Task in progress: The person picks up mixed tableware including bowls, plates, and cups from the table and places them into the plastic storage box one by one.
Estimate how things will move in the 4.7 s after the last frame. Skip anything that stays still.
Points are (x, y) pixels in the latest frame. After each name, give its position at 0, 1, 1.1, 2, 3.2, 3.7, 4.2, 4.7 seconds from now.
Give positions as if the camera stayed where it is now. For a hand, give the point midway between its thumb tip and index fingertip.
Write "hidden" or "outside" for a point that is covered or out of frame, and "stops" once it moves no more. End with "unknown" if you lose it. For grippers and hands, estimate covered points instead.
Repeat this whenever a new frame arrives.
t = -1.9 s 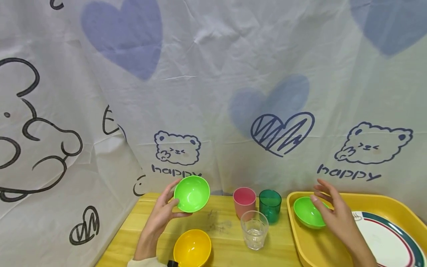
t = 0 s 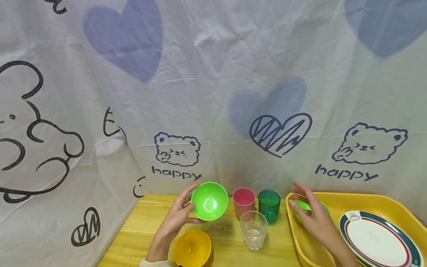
green plastic bowl: (209, 201) (218, 205) (218, 206) (227, 212) (242, 224) (246, 225) (252, 223) (278, 211)
left hand: (197, 191) (205, 194) (206, 195) (214, 198) (229, 206) (232, 207) (230, 208) (211, 223)
right hand: (286, 187) (277, 191) (275, 191) (263, 197) (247, 207) (250, 207) (257, 203) (283, 194)

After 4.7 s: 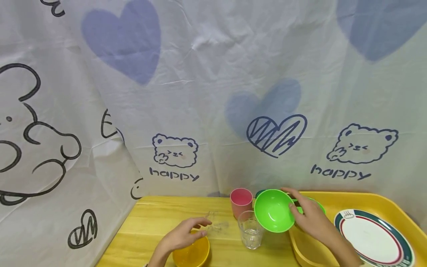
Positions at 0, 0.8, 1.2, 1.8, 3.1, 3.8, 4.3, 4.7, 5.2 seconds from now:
green plastic bowl: (275, 211) (308, 200) (308, 205) (307, 208) (302, 201) stops
yellow plastic bowl: (191, 252) (191, 250) (190, 250) (193, 237) (193, 196) (194, 195) (201, 197) (204, 197) (209, 199)
left hand: (209, 223) (191, 234) (188, 234) (189, 218) (182, 189) (183, 189) (189, 190) (192, 190) (196, 191)
right hand: (280, 193) (306, 184) (309, 190) (314, 195) (312, 182) (305, 185) (298, 186) (293, 186) (287, 186)

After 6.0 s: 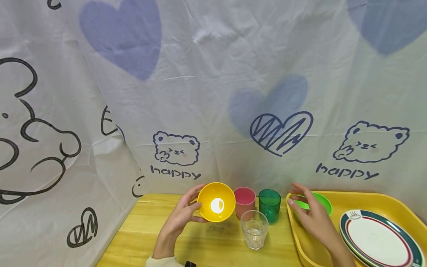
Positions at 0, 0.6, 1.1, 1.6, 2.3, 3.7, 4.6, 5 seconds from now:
yellow plastic bowl: (216, 202) (220, 204) (223, 205) (227, 207) (230, 209) (244, 217) (251, 218) (265, 212)
left hand: (203, 191) (208, 192) (210, 193) (214, 194) (217, 196) (231, 201) (237, 201) (237, 199)
right hand: (284, 188) (280, 189) (276, 190) (272, 191) (267, 194) (255, 200) (257, 200) (272, 195)

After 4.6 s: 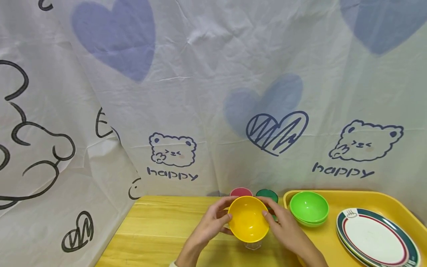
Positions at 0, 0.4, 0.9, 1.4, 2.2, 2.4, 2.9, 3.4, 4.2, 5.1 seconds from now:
yellow plastic bowl: (248, 219) (261, 212) (295, 196) (306, 200) (306, 207) (307, 207) (310, 207) stops
clear glass tumbler: (253, 245) (253, 245) (253, 245) (251, 233) (251, 239) (254, 239) (255, 232) (239, 213) (240, 208) (246, 209)
left hand: (234, 202) (234, 200) (242, 212) (249, 217) (249, 222) (250, 222) (245, 214) (230, 197) (229, 194) (235, 198)
right hand: (254, 201) (269, 195) (304, 182) (313, 187) (316, 196) (317, 197) (318, 195) (314, 186) (302, 183) (289, 187)

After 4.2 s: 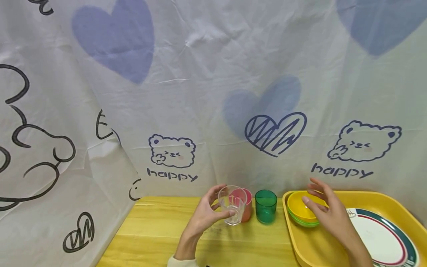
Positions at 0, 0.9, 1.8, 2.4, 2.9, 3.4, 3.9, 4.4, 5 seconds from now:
clear glass tumbler: (233, 205) (239, 209) (244, 213) (247, 215) (251, 217) (254, 219) (257, 221) (257, 220) (260, 218)
left hand: (228, 195) (234, 198) (239, 202) (242, 203) (246, 205) (250, 208) stops
right hand: (300, 184) (287, 187) (280, 190) (273, 192) (270, 196) (265, 200) (261, 202) (258, 206) (258, 209)

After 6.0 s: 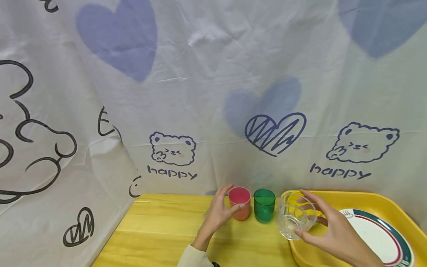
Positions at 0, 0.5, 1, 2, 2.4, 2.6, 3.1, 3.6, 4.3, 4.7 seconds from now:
clear glass tumbler: (296, 216) (316, 227) (322, 235) (321, 240) stops
pink plastic cup: (240, 203) (239, 205) (238, 205) (223, 203) (215, 199) (213, 197) (212, 196) (217, 197) (224, 199) (226, 199)
left hand: (236, 191) (235, 192) (235, 192) (222, 189) (215, 186) (213, 186) (209, 187) (213, 188) (218, 190) (220, 191)
right hand: (290, 205) (308, 219) (314, 226) (316, 217) (312, 196) (310, 188) (307, 187) (297, 189) (293, 190) (290, 191)

